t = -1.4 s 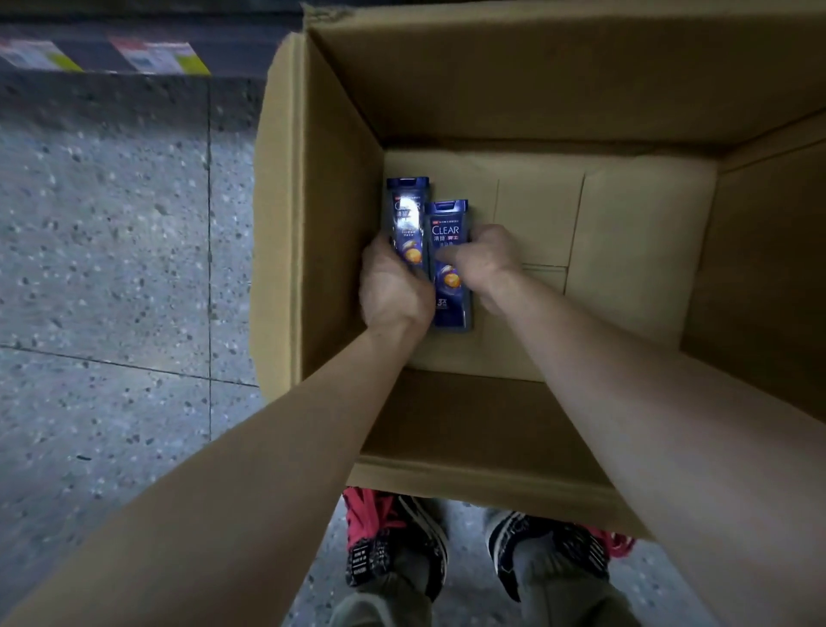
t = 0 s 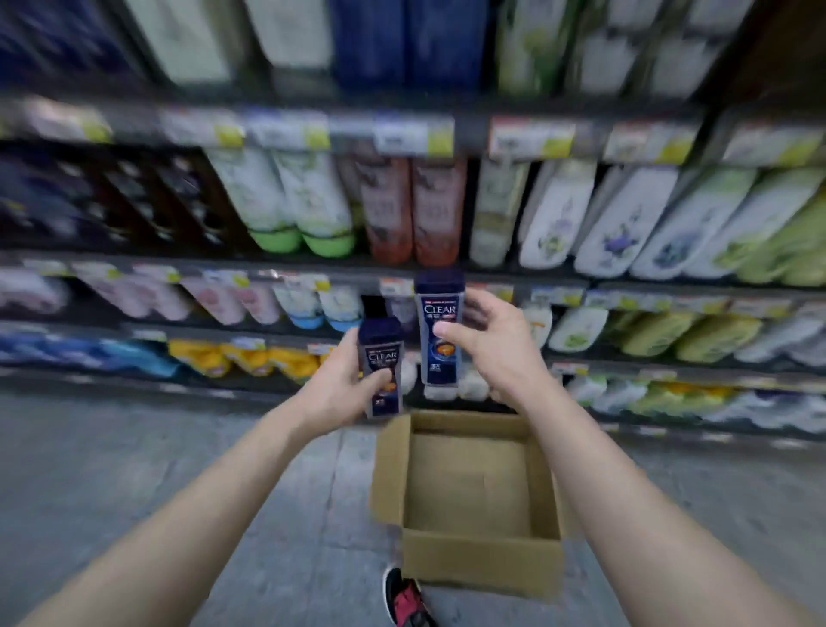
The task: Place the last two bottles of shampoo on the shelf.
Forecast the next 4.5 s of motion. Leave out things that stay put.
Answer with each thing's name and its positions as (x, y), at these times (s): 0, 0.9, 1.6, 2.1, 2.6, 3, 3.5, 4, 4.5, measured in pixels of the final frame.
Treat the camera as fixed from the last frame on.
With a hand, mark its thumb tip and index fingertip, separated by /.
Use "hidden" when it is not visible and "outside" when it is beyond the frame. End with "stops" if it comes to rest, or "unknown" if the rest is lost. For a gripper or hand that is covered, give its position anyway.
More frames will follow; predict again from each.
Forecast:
dark blue CLEAR shampoo bottle with orange emblem: (382, 368) hidden outside outside outside outside outside outside outside
dark blue CLEAR shampoo bottle with orange emblem: (440, 334) hidden outside outside outside outside stops

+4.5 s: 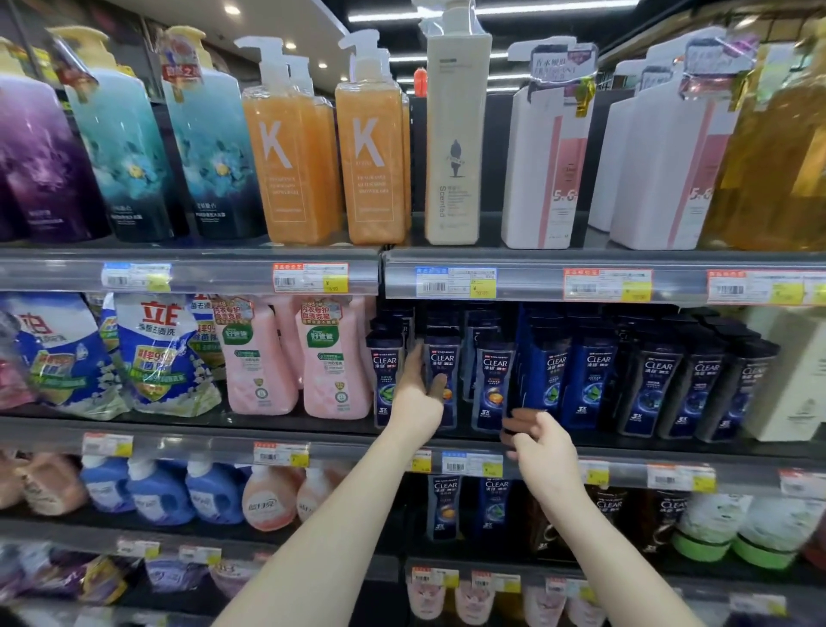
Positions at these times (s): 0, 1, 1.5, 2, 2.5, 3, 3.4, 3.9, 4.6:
left hand: (437, 380)/(420, 344) (388, 404)/(379, 414) (381, 398)/(377, 385) (382, 396)/(385, 379) (375, 409)/(372, 405) (423, 423)/(416, 403) (425, 418)/(420, 414) (433, 405)/(424, 392) (474, 422)/(466, 412)
right hand: (523, 440)/(512, 416) (404, 419)/(410, 409) (391, 407)/(401, 406) (404, 412)/(408, 398) (403, 415)/(410, 389) (459, 416)/(465, 412) (456, 417)/(459, 414) (452, 414)/(461, 394) (502, 416)/(506, 400)

